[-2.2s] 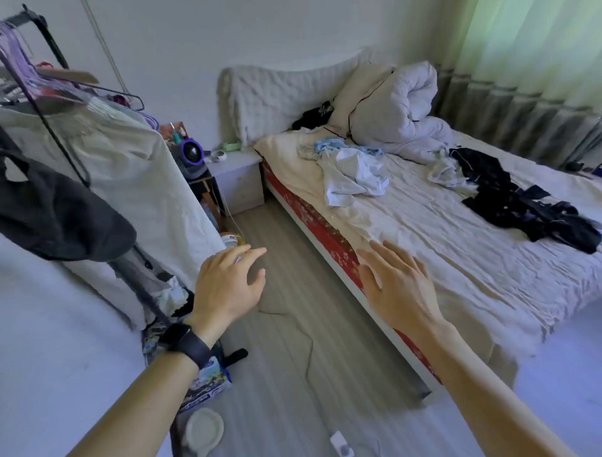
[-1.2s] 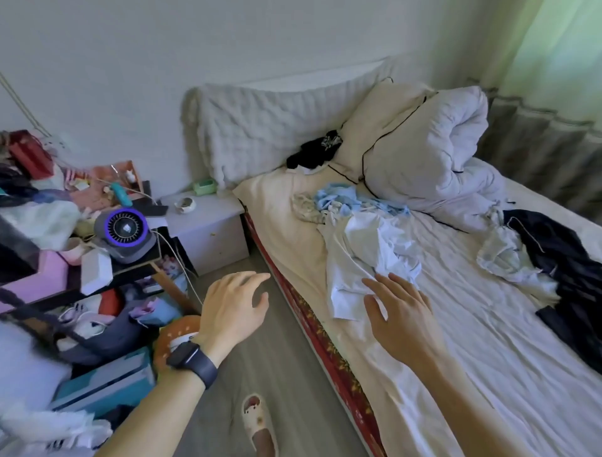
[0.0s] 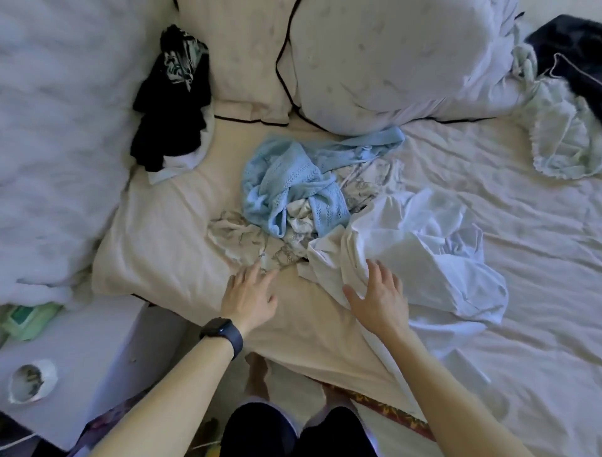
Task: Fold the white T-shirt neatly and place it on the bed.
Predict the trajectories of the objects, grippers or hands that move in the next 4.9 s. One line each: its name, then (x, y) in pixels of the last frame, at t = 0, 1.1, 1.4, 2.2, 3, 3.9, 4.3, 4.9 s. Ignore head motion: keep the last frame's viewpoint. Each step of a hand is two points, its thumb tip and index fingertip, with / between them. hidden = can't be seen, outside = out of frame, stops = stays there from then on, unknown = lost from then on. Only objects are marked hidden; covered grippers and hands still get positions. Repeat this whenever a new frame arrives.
white ACHOCK T-shirt: (409, 278) (352, 68) outside (217, 13) outside outside outside outside
left hand: (273, 292)/(275, 266) outside outside outside outside unknown

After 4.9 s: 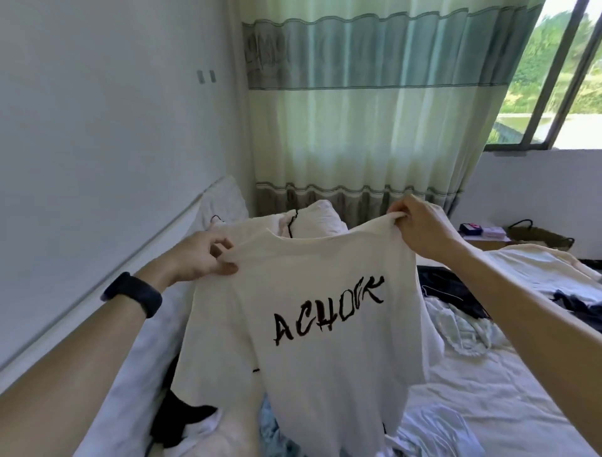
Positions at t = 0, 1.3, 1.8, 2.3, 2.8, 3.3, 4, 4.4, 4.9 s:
white ACHOCK T-shirt: (325, 330) outside outside outside outside hidden outside (332, 429) (332, 434)
left hand: (240, 274)/(237, 258) outside (233, 361)/(224, 367) (267, 409)/(261, 410) (257, 356)/(257, 374) (106, 427)/outside (259, 375)/(254, 384) (274, 365)/(274, 370) (295, 376)/(289, 379)
right hand: (402, 215)/(390, 214) outside (464, 353)/(459, 360) (448, 401)/(467, 424) (587, 357)/(564, 346) outside (444, 363)/(444, 368) (392, 364)/(394, 365) (366, 381)/(369, 376)

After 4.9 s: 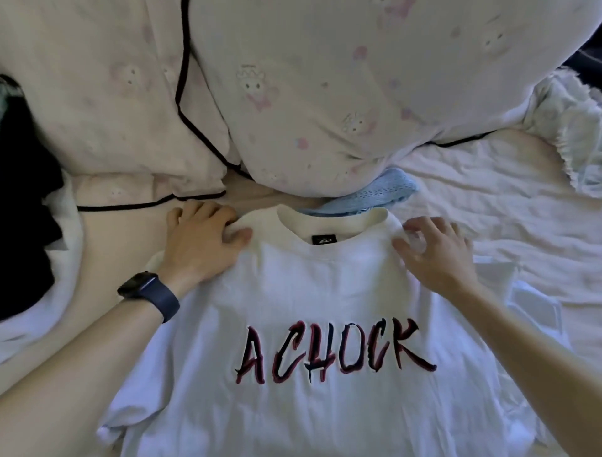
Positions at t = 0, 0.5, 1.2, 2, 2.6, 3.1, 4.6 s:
white ACHOCK T-shirt: (320, 363) (321, 380) (350, 409) (405, 406) (433, 392) (420, 395) (444, 402)
left hand: (245, 227)/(233, 225) (236, 227)/(220, 213) (394, 351)/(385, 303) (527, 310)/(491, 263) (569, 263)/(560, 252) (548, 276)/(533, 282) (563, 264)/(555, 263)
right hand: (398, 241)/(404, 229) (396, 235)/(413, 221) (515, 323)/(532, 272) (554, 306)/(554, 307) (568, 325)/(574, 338) (561, 359)/(560, 368) (581, 364)/(583, 358)

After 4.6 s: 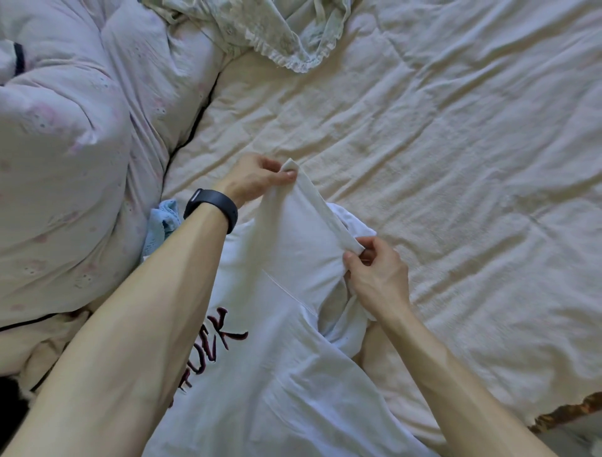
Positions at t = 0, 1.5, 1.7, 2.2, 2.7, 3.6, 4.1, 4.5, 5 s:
white ACHOCK T-shirt: (263, 358) (226, 406) (226, 395) (237, 382) (216, 388) (205, 410) (205, 410) (176, 436) (141, 453)
left hand: (295, 177)/(295, 178) (210, 285)/(206, 287) (211, 242)/(211, 241) (227, 271)/(214, 273) (223, 315)/(209, 297) (264, 364)/(231, 334) outside/(131, 454) outside outside
right hand: (350, 252)/(354, 243) (284, 327)/(291, 330) (296, 320)/(302, 327) (254, 358)/(264, 361) (244, 328)/(260, 347) (242, 332)/(236, 297) (187, 410)/(181, 361) outside/(45, 434) (45, 452)/(45, 430)

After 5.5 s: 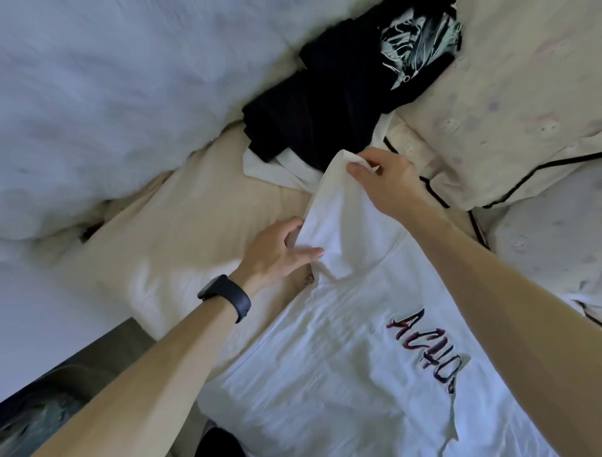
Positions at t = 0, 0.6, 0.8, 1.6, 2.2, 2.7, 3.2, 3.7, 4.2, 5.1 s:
white ACHOCK T-shirt: (381, 349) (377, 353) (401, 372) (406, 392) (410, 378) (410, 378) (395, 404) outside outside outside
left hand: (324, 248)/(315, 232) (304, 235)/(294, 221) (342, 277)/(351, 252) (310, 297)/(315, 303) (364, 272)/(358, 242) (389, 319)/(412, 295) (249, 420)/(220, 388) outside outside outside
right hand: (353, 161)/(351, 166) (373, 150)/(366, 154) (461, 247)/(458, 236) (438, 229)/(443, 237) (426, 270)/(446, 254) (359, 351)/(398, 327) outside outside outside outside

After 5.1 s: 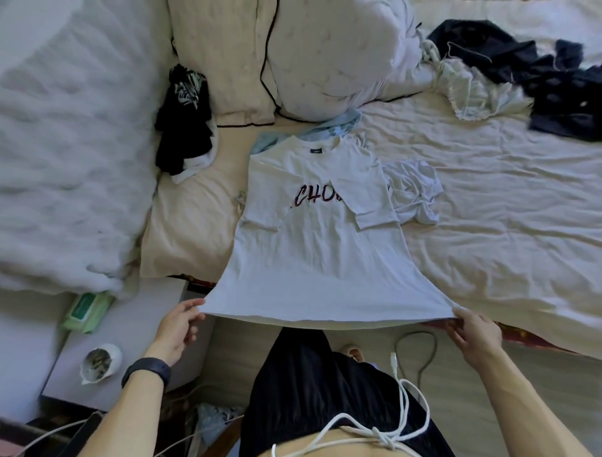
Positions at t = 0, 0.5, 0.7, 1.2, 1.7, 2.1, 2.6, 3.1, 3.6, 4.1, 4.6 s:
white ACHOCK T-shirt: (320, 236) (315, 188) (315, 183) (316, 187) (316, 188) (315, 186) (316, 186) (313, 190) stops
left hand: (194, 309)/(202, 302) (219, 177)/(218, 186) (230, 152)/(229, 163) (237, 142)/(235, 155) (239, 139)/(237, 152) (245, 174)/(239, 187) (249, 198)/(234, 200) (275, 171)/(269, 159) (276, 165)/(269, 154) (383, 225)/(383, 200) (398, 216)/(391, 204)
right hand: (454, 311)/(457, 310) (424, 177)/(422, 184) (407, 143)/(407, 153) (395, 134)/(396, 150) (388, 135)/(389, 147) (381, 163)/(394, 169) (386, 175)/(397, 183) (356, 172)/(368, 162) (349, 154)/(358, 144) (409, 191)/(416, 186) (413, 213)/(416, 204)

